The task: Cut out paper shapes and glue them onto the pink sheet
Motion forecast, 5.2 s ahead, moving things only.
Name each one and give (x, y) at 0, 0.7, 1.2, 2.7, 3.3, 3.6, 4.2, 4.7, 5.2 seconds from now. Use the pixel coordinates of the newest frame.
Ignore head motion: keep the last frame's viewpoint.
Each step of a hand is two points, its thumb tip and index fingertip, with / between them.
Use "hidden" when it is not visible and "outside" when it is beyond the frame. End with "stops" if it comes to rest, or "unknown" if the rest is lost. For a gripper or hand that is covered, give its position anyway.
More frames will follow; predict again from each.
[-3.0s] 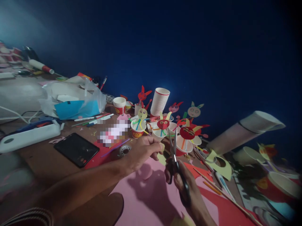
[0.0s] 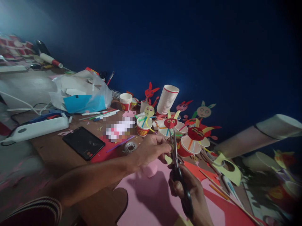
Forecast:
black-handled scissors: (177, 169) (180, 168) (180, 168) (182, 170) (189, 162) (190, 162) (204, 190) (192, 190) (197, 186)
small yellow paper circle: (170, 150) (171, 149) (170, 150) (170, 152) (168, 139) (168, 139) (174, 153) (166, 167) (162, 193)
left hand: (172, 148)/(169, 151) (172, 148)/(170, 150) (172, 149)/(171, 151) (173, 150)/(169, 153) (167, 138)/(170, 139) (168, 135)/(170, 140) (176, 151)/(175, 152) (167, 166)/(164, 167) (160, 185)/(165, 192)
right hand: (173, 180)/(170, 167) (181, 181)/(172, 171) (183, 184)/(173, 172) (184, 184)/(177, 173) (187, 170)/(181, 164) (184, 172)/(184, 158) (212, 208)/(208, 193) (206, 205)/(196, 190) (205, 199)/(198, 185)

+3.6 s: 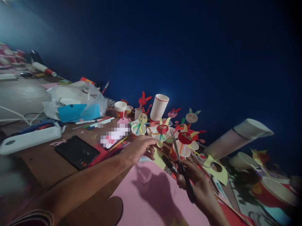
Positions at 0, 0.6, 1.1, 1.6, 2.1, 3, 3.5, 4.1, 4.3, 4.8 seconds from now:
black-handled scissors: (180, 164) (196, 192) (185, 193) (189, 188) (193, 186) (205, 150) (198, 147) (184, 151) (171, 156) (166, 159)
small yellow paper circle: (159, 144) (166, 157) (159, 172) (157, 198) stops
jagged yellow paper scrap: (178, 222) (178, 222) (178, 222) (178, 222) outside (172, 140) (175, 146) (159, 130) (154, 125) (154, 129)
left hand: (160, 141)/(162, 145) (168, 155)/(167, 156) (160, 171)/(158, 171) (155, 190)/(160, 197) outside (165, 140)/(159, 138) (167, 143)/(165, 147) (164, 137)/(159, 145) (160, 132)/(155, 140) (161, 137)/(160, 138)
right hand: (175, 174)/(175, 162) (203, 209)/(199, 194) (199, 206)/(189, 193) (196, 200)/(190, 187) (197, 197)/(195, 182) (192, 155)/(191, 148) (185, 153)/(185, 146) (181, 158)/(173, 149) (168, 164)/(162, 153) (163, 168)/(158, 156)

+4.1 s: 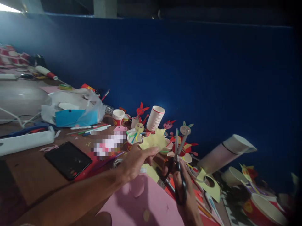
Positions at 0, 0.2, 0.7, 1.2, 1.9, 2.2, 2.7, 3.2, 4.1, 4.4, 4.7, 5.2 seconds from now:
black-handled scissors: (177, 163) (165, 167) (160, 171) (160, 170) (160, 170) stops
left hand: (159, 148)/(154, 155) (155, 143)/(150, 151) (156, 148)/(155, 149) (155, 147)/(151, 144) (156, 150)/(153, 147) unknown
right hand: (174, 169)/(167, 160) (161, 175)/(156, 164) (156, 180)/(152, 167) (157, 180)/(152, 169) (157, 181)/(153, 169) (156, 180)/(154, 167) (157, 180)/(154, 168) (158, 181)/(154, 168) (158, 180)/(154, 169) (158, 181)/(154, 169) (159, 182)/(154, 168) (159, 183)/(154, 171)

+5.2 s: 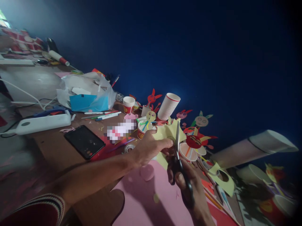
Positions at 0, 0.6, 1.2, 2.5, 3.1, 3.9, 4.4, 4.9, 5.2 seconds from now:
jagged yellow paper scrap: (170, 132) (170, 133) (170, 133) (171, 134) (171, 135) (173, 135) (172, 137) stops
left hand: (174, 142)/(170, 139) (174, 142)/(170, 140) (173, 143)/(170, 142) (174, 143)/(174, 144) (172, 143)/(172, 144) (175, 141)/(176, 143) (171, 142)/(173, 144) (170, 142)/(172, 142) (169, 143)/(170, 143)

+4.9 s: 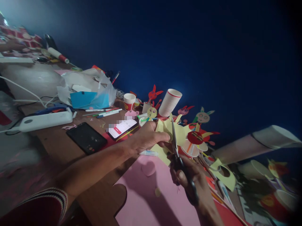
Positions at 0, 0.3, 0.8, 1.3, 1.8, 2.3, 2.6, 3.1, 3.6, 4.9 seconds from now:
jagged yellow paper scrap: (173, 134) (173, 134) (173, 134) (173, 135) (179, 131) (176, 129) (175, 131) (175, 132) (174, 132) (173, 134)
left hand: (171, 138)/(173, 138) (170, 138)/(171, 139) (171, 139)/(171, 140) (170, 140)/(169, 140) (176, 134)/(173, 138) (175, 134)/(172, 137) (172, 136)/(169, 139) (170, 137)/(169, 138) (170, 137)/(169, 137) (168, 140)/(166, 141)
right hand: (175, 171)/(169, 158) (175, 172)/(169, 160) (174, 171)/(168, 158) (173, 173)/(168, 160) (177, 168)/(170, 156) (172, 168)/(168, 156) (170, 170)/(166, 157) (171, 169)/(164, 156) (170, 169)/(165, 159) (167, 171)/(164, 160)

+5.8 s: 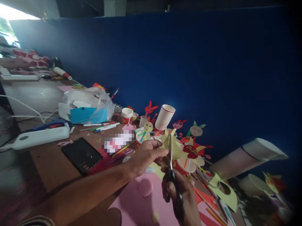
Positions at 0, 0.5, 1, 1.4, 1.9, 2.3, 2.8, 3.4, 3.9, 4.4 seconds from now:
jagged yellow paper scrap: (172, 146) (169, 148) (169, 149) (169, 149) (171, 148) (169, 149) (168, 150) (166, 154) stops
left hand: (170, 151)/(166, 154) (165, 151)/(162, 152) (164, 151)/(162, 152) (164, 151)/(160, 152) (166, 148)/(163, 150) (164, 148)/(163, 150) (163, 149)/(162, 151) (161, 150)/(161, 150) stops
right hand: (166, 179)/(162, 171) (164, 181)/(160, 173) (161, 183)/(160, 176) (163, 183)/(159, 173) (165, 180)/(161, 172) (164, 181)/(160, 174) (164, 183)/(159, 176) (164, 185)/(159, 175) (164, 186)/(159, 177) (163, 185)/(160, 178)

